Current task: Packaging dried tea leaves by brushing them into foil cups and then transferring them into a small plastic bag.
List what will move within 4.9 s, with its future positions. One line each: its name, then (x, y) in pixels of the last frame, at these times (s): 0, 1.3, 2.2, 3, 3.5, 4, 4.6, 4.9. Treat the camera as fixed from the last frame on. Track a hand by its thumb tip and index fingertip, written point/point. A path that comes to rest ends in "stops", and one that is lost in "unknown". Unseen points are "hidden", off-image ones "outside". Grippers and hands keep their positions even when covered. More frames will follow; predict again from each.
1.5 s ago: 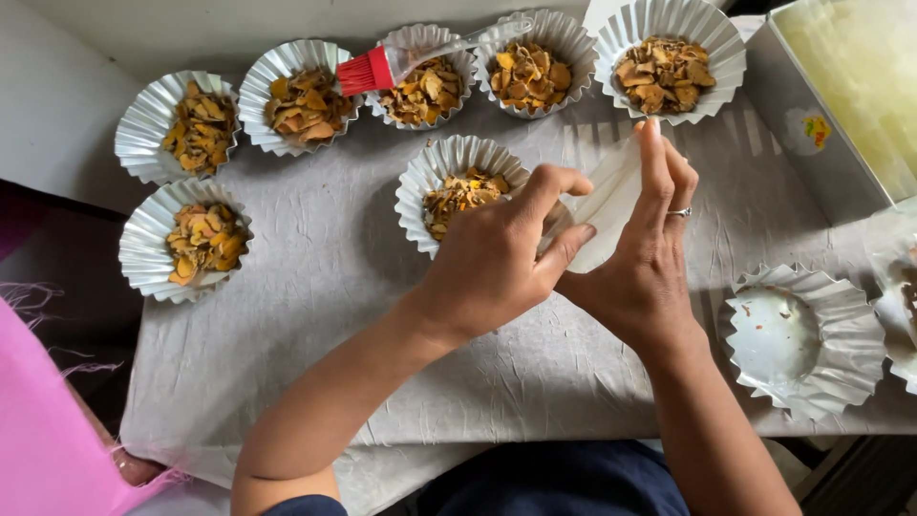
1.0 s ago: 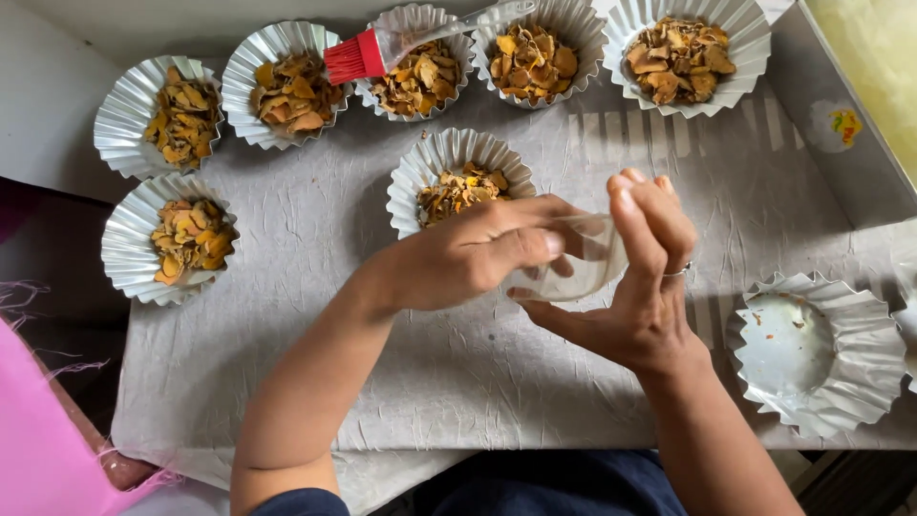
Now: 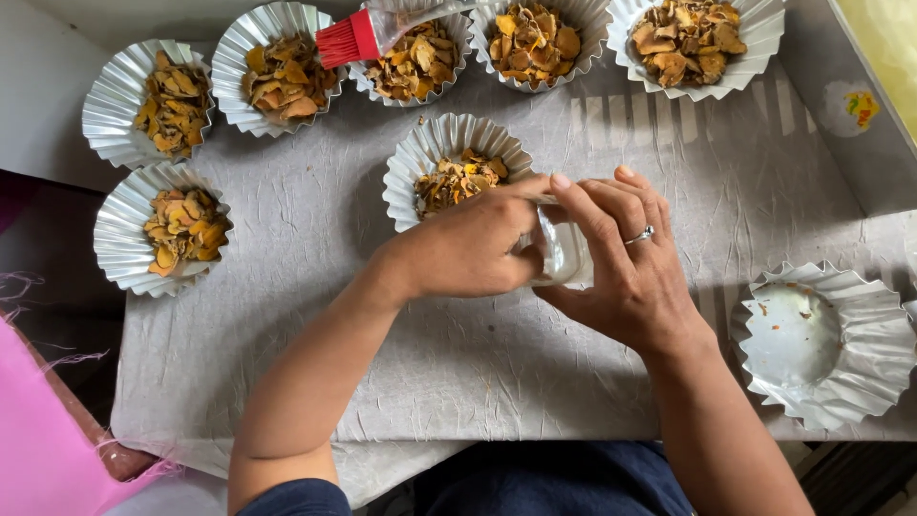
small clear plastic bag: (562, 247) (568, 200) (553, 205) (550, 207) (561, 206) (605, 199) (568, 202) (548, 206)
bunch of dried yellow-brown tea pieces: (458, 181) (493, 201) (483, 196) (524, 201) (558, 201) (513, 215) (494, 205) (490, 198)
left hand: (548, 264)/(531, 277) (482, 230)/(485, 198) (491, 198)/(492, 201) (515, 187)/(528, 187) (515, 176)/(534, 175) (482, 247)/(513, 188) (482, 216)/(493, 191) (487, 219)/(495, 190)
right hand: (526, 257)/(564, 181) (536, 252)/(563, 151) (516, 268)/(550, 149) (500, 249)/(548, 139) (519, 251)/(570, 136) (552, 230)/(630, 131) (519, 247)/(582, 131) (502, 256)/(557, 142)

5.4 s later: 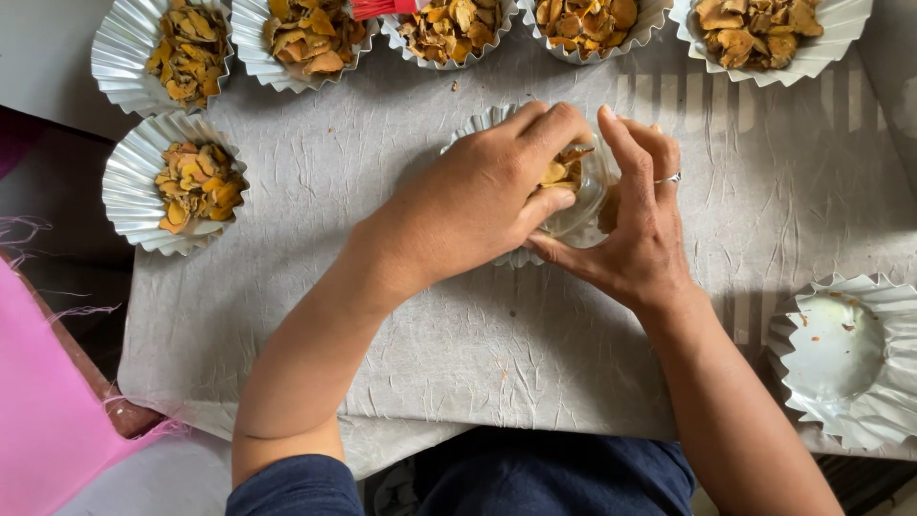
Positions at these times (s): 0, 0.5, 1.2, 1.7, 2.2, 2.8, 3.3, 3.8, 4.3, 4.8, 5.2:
small clear plastic bag: (587, 191) (597, 183) (619, 183) (663, 166) (634, 182) (613, 185) (596, 185) (609, 192) (689, 176) (671, 189) (625, 190)
bunch of dried yellow-brown tea pieces: (563, 169) (585, 193) (616, 185) (549, 204) (541, 205) (549, 199) (530, 153) (593, 185) (670, 185) (525, 211) (537, 200)
left hand: (565, 196)/(577, 153) (544, 197)/(599, 200) (548, 222)/(587, 207) (535, 228)/(547, 187) (506, 197)/(527, 193) (513, 205)/(538, 192) (520, 175)/(522, 172) (551, 192)/(603, 194) (540, 170)/(554, 140) (466, 208)/(504, 191) (485, 208)/(526, 187)
right hand: (524, 233)/(609, 116) (528, 225)/(630, 114) (547, 241)/(666, 116) (586, 208)/(747, 84) (559, 226)/(697, 108) (550, 235)/(661, 104) (535, 231)/(646, 112) (535, 232)/(676, 110) (614, 234)/(796, 108) (589, 228)/(726, 105) (555, 237)/(654, 109)

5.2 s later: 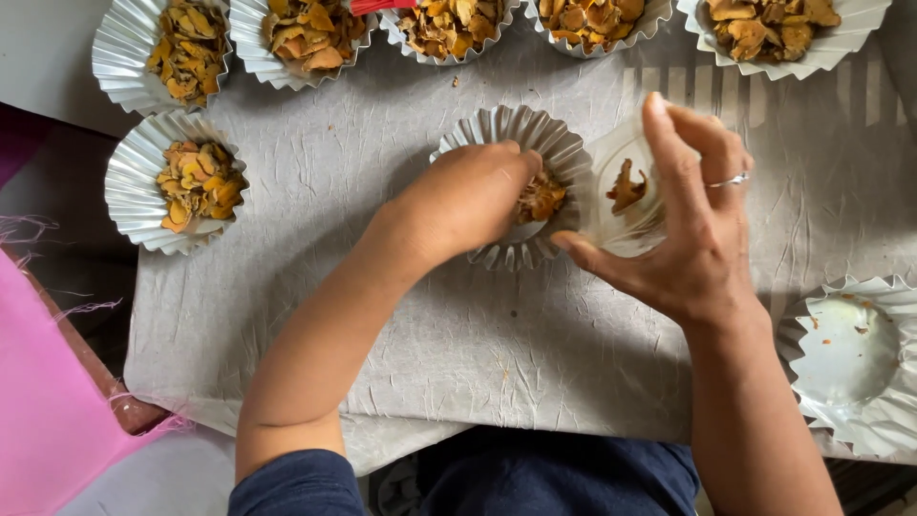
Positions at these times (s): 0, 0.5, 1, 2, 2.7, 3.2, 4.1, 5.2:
small clear plastic bag: (628, 189) (599, 176) (593, 178) (627, 163) (630, 175) (674, 159) (664, 162) (617, 188)
bunch of dried yellow-brown tea pieces: (539, 198) (533, 101) (561, 155) (619, 163) (628, 175) (543, 196) (528, 214) (530, 209)
left hand: (486, 206)/(528, 184) (554, 126)/(541, 112) (572, 168)/(570, 144) (608, 226)/(613, 172) (616, 248)/(649, 200) (503, 204)/(540, 199) (485, 203)/(526, 172) (506, 227)/(532, 197)
right hand: (556, 237)/(658, 105) (530, 230)/(638, 100) (514, 220)/(648, 102) (564, 227)/(704, 88) (593, 238)/(725, 109) (608, 189)/(789, 83) (594, 198)/(765, 89) (555, 226)/(683, 115)

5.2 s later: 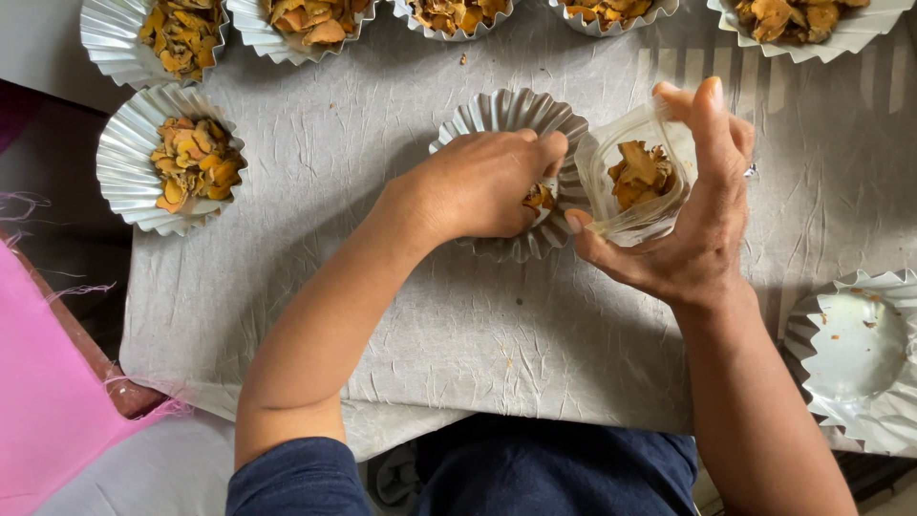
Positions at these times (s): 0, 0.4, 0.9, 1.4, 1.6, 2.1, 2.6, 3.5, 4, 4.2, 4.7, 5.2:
small clear plastic bag: (636, 175) (636, 174) (618, 168) (629, 171) (659, 162) (653, 165) (659, 165) (627, 180) (711, 142) (677, 158) (667, 160) (664, 163)
bunch of dried yellow-brown tea pieces: (539, 196) (534, 199) (561, 137) (621, 166) (655, 167) (540, 198) (546, 194) (572, 163) (691, 153) (667, 167) (662, 169) (539, 209)
left hand: (514, 214)/(542, 184) (515, 211)/(531, 204) (564, 159)/(563, 135) (584, 155)/(601, 148) (472, 193)/(501, 194) (489, 185)/(538, 177) (521, 224)/(529, 180) (575, 172)/(572, 168) (495, 152)/(530, 171) (532, 194)/(538, 210) (492, 201)/(529, 177) (489, 188)/(530, 199)
right hand: (568, 214)/(713, 97) (569, 215)/(709, 100) (544, 211)/(703, 89) (553, 206)/(725, 92) (583, 204)/(791, 87) (575, 210)/(775, 92) (578, 207)/(787, 91) (545, 217)/(714, 111) (620, 190)/(894, 83) (597, 194)/(823, 97) (583, 206)/(798, 98) (580, 201)/(786, 102)

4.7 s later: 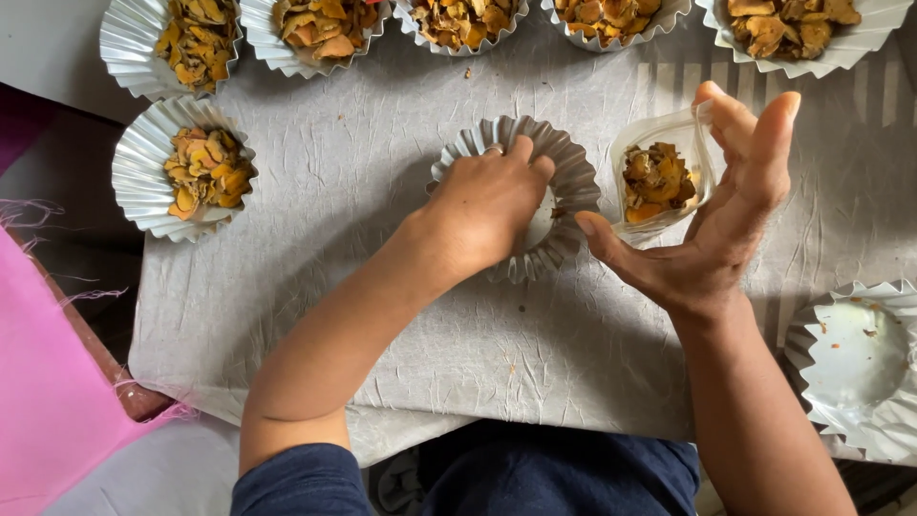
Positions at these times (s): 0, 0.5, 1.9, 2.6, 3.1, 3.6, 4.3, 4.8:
bunch of dried yellow-brown tea pieces: (658, 181) (540, 218) (538, 232) (542, 225) (553, 223) (557, 220) (565, 215) (624, 165)
left hand: (494, 210)/(531, 187) (491, 198)/(531, 208) (494, 228)/(513, 233) (489, 213)/(540, 206) (510, 211)/(556, 192) (514, 205)/(544, 206) (535, 226)/(548, 227) (630, 179)/(617, 174)
right hand: (582, 216)/(783, 115) (579, 211)/(772, 120) (592, 211)/(805, 110) (582, 214)/(790, 113) (579, 213)/(776, 115) (577, 215)/(777, 115) (578, 210)/(773, 108) (578, 205)/(750, 114)

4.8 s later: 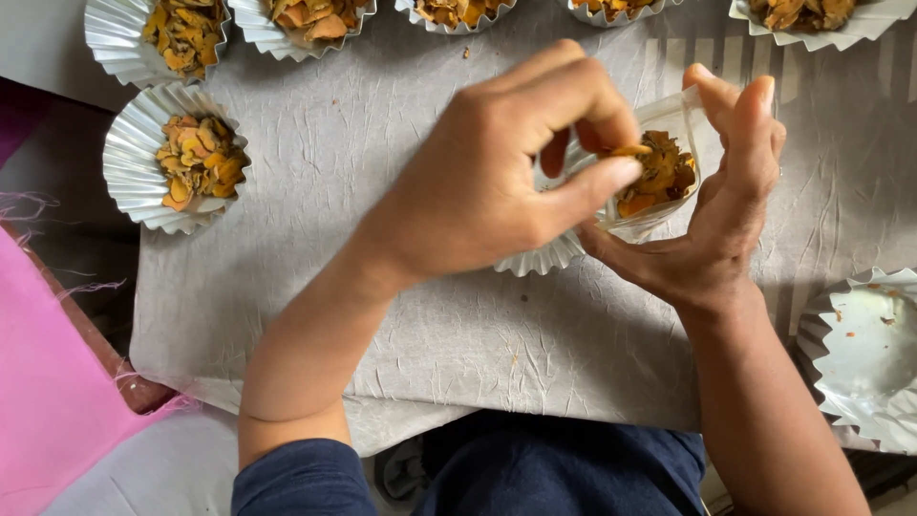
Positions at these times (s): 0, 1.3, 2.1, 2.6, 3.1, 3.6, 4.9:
small clear plastic bag: (659, 165) (673, 159) (667, 160) (667, 164) (635, 188) (655, 172) (650, 175)
bunch of dried yellow-brown tea pieces: (628, 152) (666, 169) (664, 171) (663, 173) (630, 196) (652, 179) (648, 184)
left hand: (635, 167)/(620, 161) (521, 188)/(542, 215) (544, 200)/(536, 207) (496, 198)/(523, 196) (619, 185)/(636, 167) (482, 198)/(516, 187) (618, 179)/(604, 176)
right hand: (580, 193)/(768, 92) (582, 203)/(807, 91) (578, 203)/(791, 89) (576, 208)/(789, 90) (560, 216)/(713, 138) (569, 215)/(775, 104) (573, 201)/(751, 117)

